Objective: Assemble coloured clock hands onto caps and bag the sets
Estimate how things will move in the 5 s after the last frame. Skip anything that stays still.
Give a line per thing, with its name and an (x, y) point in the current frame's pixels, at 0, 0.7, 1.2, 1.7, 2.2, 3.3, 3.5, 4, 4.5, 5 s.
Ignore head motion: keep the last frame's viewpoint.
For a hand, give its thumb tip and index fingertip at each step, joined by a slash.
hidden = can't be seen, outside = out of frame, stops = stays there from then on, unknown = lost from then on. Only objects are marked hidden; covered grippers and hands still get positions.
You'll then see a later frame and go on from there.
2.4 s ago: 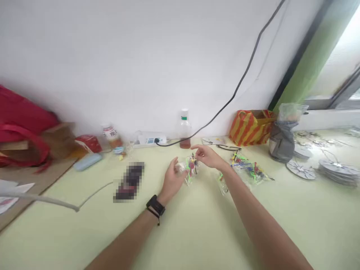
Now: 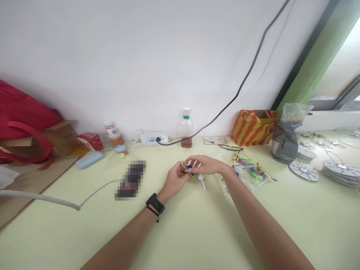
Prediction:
blue cap: (189, 167) (191, 159) (179, 161) (173, 165) (168, 166) (173, 166) stops
blue clock hand: hidden (193, 162) (180, 167) (190, 157) (193, 161) hidden hidden hidden (193, 162) (193, 162)
yellow cap: hidden (192, 182) (192, 182) (192, 182) hidden (192, 166) (183, 164) (182, 169) (180, 167) (180, 167)
yellow clock hand: (184, 168) (192, 182) (192, 182) (192, 182) (193, 180) (193, 167) (184, 163) (189, 154) hidden hidden
red clock hand: hidden (195, 177) (195, 177) (195, 177) (195, 177) (195, 177) (195, 177) (195, 177) (195, 177) (195, 169)
left hand: (192, 173)/(190, 166) (178, 161)/(178, 156) (179, 164)/(179, 160) (177, 165)/(175, 165) (172, 164)/(172, 164) (174, 162)/(177, 159) (182, 167)/(182, 162) (184, 171)/(181, 172) (179, 169)/(184, 167) (179, 169)/(182, 162)
right hand: (190, 170)/(186, 164) (193, 163)/(189, 161) (177, 166)/(180, 164) (192, 163)/(189, 159) (188, 183)/(189, 175) (190, 163)/(192, 166) (182, 161)/(183, 162) (191, 159)/(187, 158) (194, 176)/(197, 173) (200, 176)/(196, 172)

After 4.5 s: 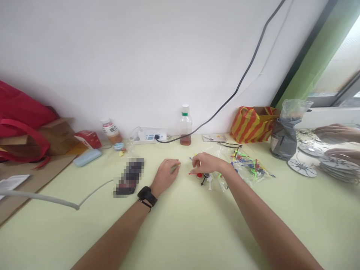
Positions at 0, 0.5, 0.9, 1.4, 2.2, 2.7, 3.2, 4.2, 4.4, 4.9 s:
blue cap: (172, 164) (172, 164) (172, 164) (172, 164) (171, 171) stops
red cap: (199, 175) (195, 168) (181, 162) (175, 174) (172, 176) stops
red clock hand: (195, 174) (193, 166) (182, 163) (187, 166) (190, 168) stops
green cap: hidden hidden hidden hidden hidden (190, 162) (180, 172) (183, 182) (184, 183) (182, 187)
green clock hand: hidden hidden hidden hidden hidden (189, 162) (182, 173) (184, 179) (184, 179) (190, 172)
left hand: (178, 167)/(183, 164) (178, 166)/(181, 159) (181, 166)/(182, 161) (178, 176)/(173, 177) (174, 174)/(180, 171) (177, 174)/(178, 166) (180, 177)/(177, 171) (184, 187)/(187, 183) (185, 187)/(187, 186) (182, 189)/(181, 192)
right hand: (193, 174)/(196, 170) (198, 173)/(195, 170) (183, 165)/(183, 162) (186, 165)/(184, 162) (209, 175)/(203, 173) (194, 164)/(197, 162) (181, 178)/(183, 175) (186, 183)/(184, 179) (186, 185)/(184, 180) (189, 184)/(190, 180)

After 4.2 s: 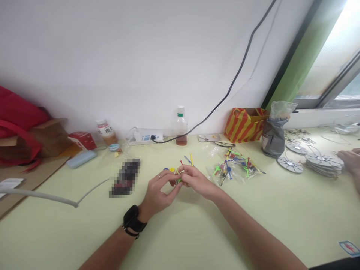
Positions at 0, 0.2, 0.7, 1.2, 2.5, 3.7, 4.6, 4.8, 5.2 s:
green cap: (178, 180) (178, 181) (177, 183) (175, 179) (168, 177) stops
green clock hand: (179, 177) (180, 177) (186, 170) (193, 163) hidden (190, 161) stops
black cap: (195, 180) (195, 180) (195, 180) (195, 180) (191, 167) (179, 174) (165, 184) (163, 184) (159, 183)
black clock hand: (194, 181) (194, 181) (194, 181) (194, 181) (191, 167) (181, 173) (177, 176) stops
white clock hand: (201, 181) (201, 181) (201, 181) (201, 181) (201, 181) (201, 181) (201, 181) (197, 184) (191, 176)
left hand: (180, 185)/(183, 181) (180, 185)/(182, 184) (178, 187)/(177, 189) (176, 182)/(179, 180) (166, 181)/(168, 161) (175, 180)/(179, 169) (166, 186)/(164, 187) (168, 181)/(169, 175) (169, 181)/(175, 175)
right hand: (181, 181)/(179, 178) (181, 183)/(180, 179) (184, 182)/(185, 178) (196, 157)/(194, 163) (190, 172)/(191, 171) (183, 177)/(181, 174) (193, 177)/(193, 176) (202, 184)/(201, 182) (191, 177)/(193, 180)

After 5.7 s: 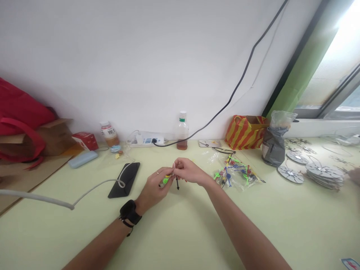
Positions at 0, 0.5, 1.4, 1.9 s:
blue clock hand: (186, 164) (186, 164) (186, 164) (182, 182)
red clock hand: (183, 173) (183, 173) (183, 173) (179, 179)
white clock hand: (173, 169) (175, 181) (178, 180) (178, 180)
left hand: (173, 178)/(177, 172) (169, 184)/(170, 184) (170, 189)/(176, 174) (170, 188)/(174, 171)
right hand: (175, 174)/(175, 170) (173, 180)/(172, 177) (191, 168)/(191, 170) (183, 180)/(181, 179)

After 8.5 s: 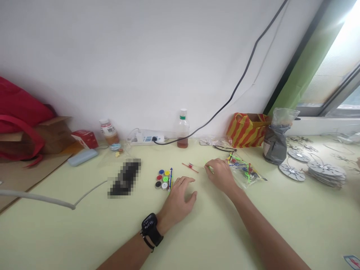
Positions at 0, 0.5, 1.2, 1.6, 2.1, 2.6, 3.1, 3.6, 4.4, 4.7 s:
green cap: (208, 173) (187, 177) (191, 178) (188, 185) (185, 182) (182, 178) stops
green clock hand: (211, 170) (188, 177) (198, 189) (197, 172) hidden hidden hidden hidden hidden hidden
red cap: (190, 166) (190, 166) (190, 166) (190, 166) (190, 166) (192, 162) (188, 174) (188, 176) (189, 180) (194, 187)
red clock hand: (190, 168) (190, 168) (190, 168) (190, 168) (190, 168) (191, 164) (189, 174) (193, 170) (193, 182) (197, 191)
left hand: (193, 192)/(197, 183) (188, 180)/(192, 172) (191, 185)/(193, 187) (188, 187)/(191, 187) (187, 186)/(187, 182) (187, 185)/(188, 174) (186, 179)/(187, 170) (185, 185)/(187, 180) (189, 183)/(194, 180) (193, 189)/(199, 187)
right hand: (207, 167)/(206, 170) (189, 177)/(188, 164) (193, 184)/(192, 182) (200, 178)/(196, 174) (194, 178)/(193, 175) (193, 174)/(189, 163) (190, 174)/(190, 172) (198, 174)/(191, 171) (192, 180)/(188, 179) (196, 185)/(191, 184)

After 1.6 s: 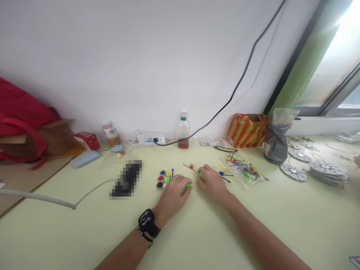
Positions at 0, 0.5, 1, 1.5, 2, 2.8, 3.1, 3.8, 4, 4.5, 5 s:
green cap: (190, 184) (186, 182) (184, 177) (184, 177) (184, 177) (184, 177) (184, 177) (184, 177) hidden hidden hidden
green clock hand: (198, 173) hidden hidden hidden hidden hidden hidden (203, 178) (200, 179) (194, 181) (194, 179)
red cap: (192, 167) (192, 167) (193, 163) (190, 174) (190, 176) (190, 180) (195, 187) (194, 195) (189, 189) (186, 181) (187, 179)
red clock hand: (188, 167) (188, 167) (192, 163) (191, 173) (194, 170) (194, 182) (199, 190) (207, 169) (202, 173) (196, 177) (199, 173)
left hand: (189, 187)/(192, 187) (188, 186)/(189, 182) (189, 185)/(190, 174) (187, 180)/(188, 171) (187, 185)/(188, 180) (191, 183)/(196, 180) (194, 189)/(200, 187) (196, 197)/(199, 198) (191, 190)/(194, 191) (187, 183)/(189, 178) (187, 183)/(189, 180)
right hand: (202, 179)/(197, 175) (195, 178)/(194, 176) (194, 174)/(191, 163) (191, 174)/(191, 172) (199, 174)/(193, 172) (194, 180)/(190, 179) (197, 185)/(193, 184) (209, 175)/(206, 173) (206, 177)/(205, 180) (199, 179)/(193, 180) (203, 176)/(201, 177)

